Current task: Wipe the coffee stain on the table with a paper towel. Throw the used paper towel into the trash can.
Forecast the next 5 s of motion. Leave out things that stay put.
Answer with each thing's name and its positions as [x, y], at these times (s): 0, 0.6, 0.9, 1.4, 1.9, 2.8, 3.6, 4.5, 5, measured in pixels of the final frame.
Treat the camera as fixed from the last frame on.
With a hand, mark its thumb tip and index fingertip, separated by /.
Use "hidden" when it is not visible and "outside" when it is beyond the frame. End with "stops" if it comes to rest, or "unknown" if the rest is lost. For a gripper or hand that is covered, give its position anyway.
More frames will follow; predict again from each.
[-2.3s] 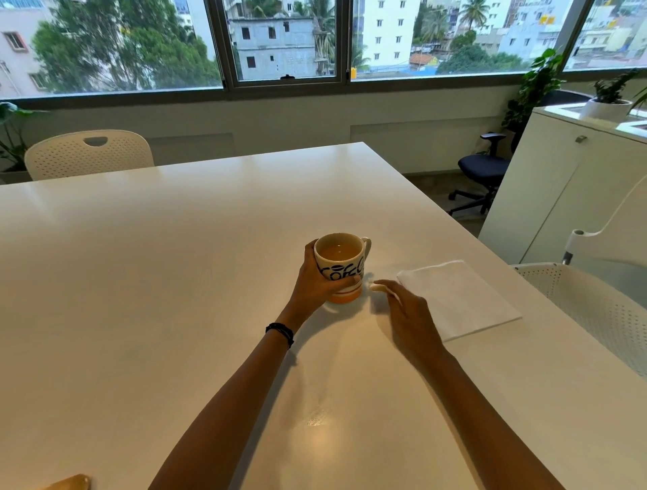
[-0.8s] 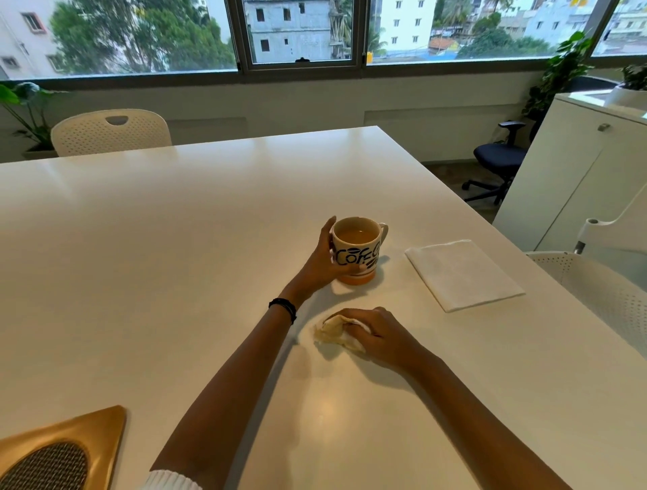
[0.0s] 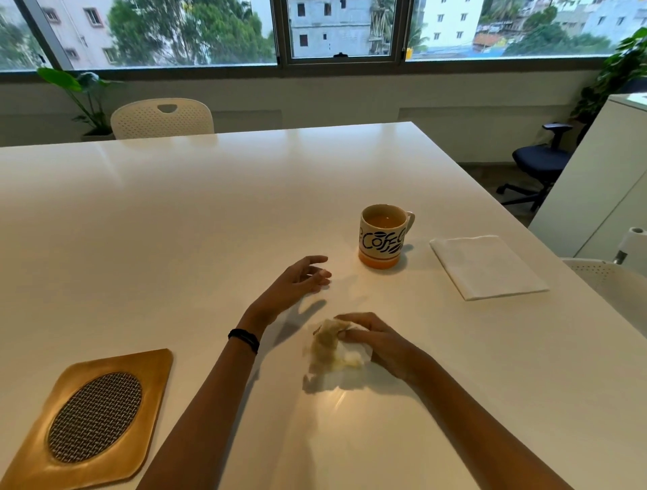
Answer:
crumpled stained paper towel: [335, 352] [377, 292] [368, 291] [349, 288] [345, 287] [362, 293] [475, 321] outside outside
left hand: [323, 272]/[329, 261] [363, 297]/[367, 283] [357, 296]/[352, 279] [338, 285]/[336, 277] [321, 267]/[326, 264] [348, 278]/[347, 255] [436, 301]/[435, 282] outside outside
right hand: [335, 335]/[325, 332] [381, 285]/[380, 267] [373, 286]/[379, 271] [358, 292]/[358, 271] [356, 302]/[352, 275] [365, 294]/[375, 282] [461, 318]/[471, 317] outside outside

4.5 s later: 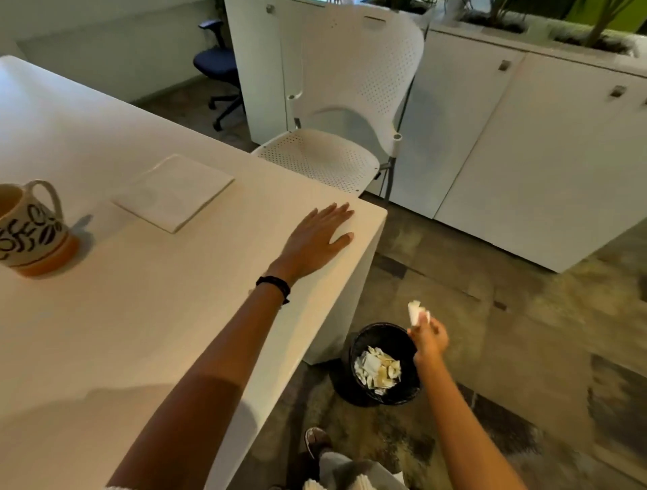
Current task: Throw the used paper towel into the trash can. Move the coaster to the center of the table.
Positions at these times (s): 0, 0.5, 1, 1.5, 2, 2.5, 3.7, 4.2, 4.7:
crumpled stained paper towel: [418, 313] [408, 360] [391, 371] hidden hidden hidden hidden hidden hidden
left hand: [350, 231]/[350, 205] [350, 231]/[349, 204] [347, 231]/[347, 206] [295, 253]/[301, 236] [63, 330]/[76, 311] outside outside outside outside
right hand: [421, 313]/[422, 317] [412, 366]/[416, 372] [419, 318]/[415, 313] [352, 207]/[344, 196] [110, 238]/[81, 242] outside outside outside outside

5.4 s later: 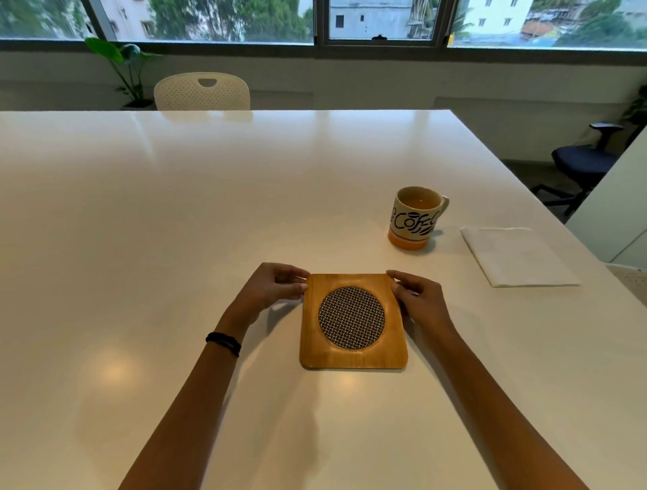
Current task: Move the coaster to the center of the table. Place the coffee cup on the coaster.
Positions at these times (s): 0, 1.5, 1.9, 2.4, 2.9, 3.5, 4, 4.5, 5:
cream and orange coffee mug: [414, 218] [414, 218] [414, 218] [416, 215] [414, 212] [381, 231] [355, 286] [351, 304] [352, 304]
square wooden coaster with mesh center: [352, 318] [346, 339] stops
left hand: [306, 288]/[310, 275] [338, 279]/[335, 263] [397, 257]/[387, 230] [421, 238]/[406, 202] [418, 240]/[407, 200] [384, 258]/[376, 209] [359, 315]/[353, 261] [357, 336]/[350, 277] [347, 343]/[349, 277]
right hand: [391, 285]/[388, 272] [426, 262]/[422, 263] [438, 236]/[444, 226] [434, 210]/[433, 198] [432, 196]/[429, 201] [410, 217]/[398, 218] [391, 268]/[378, 268] [388, 285]/[372, 283] [384, 298]/[368, 292]

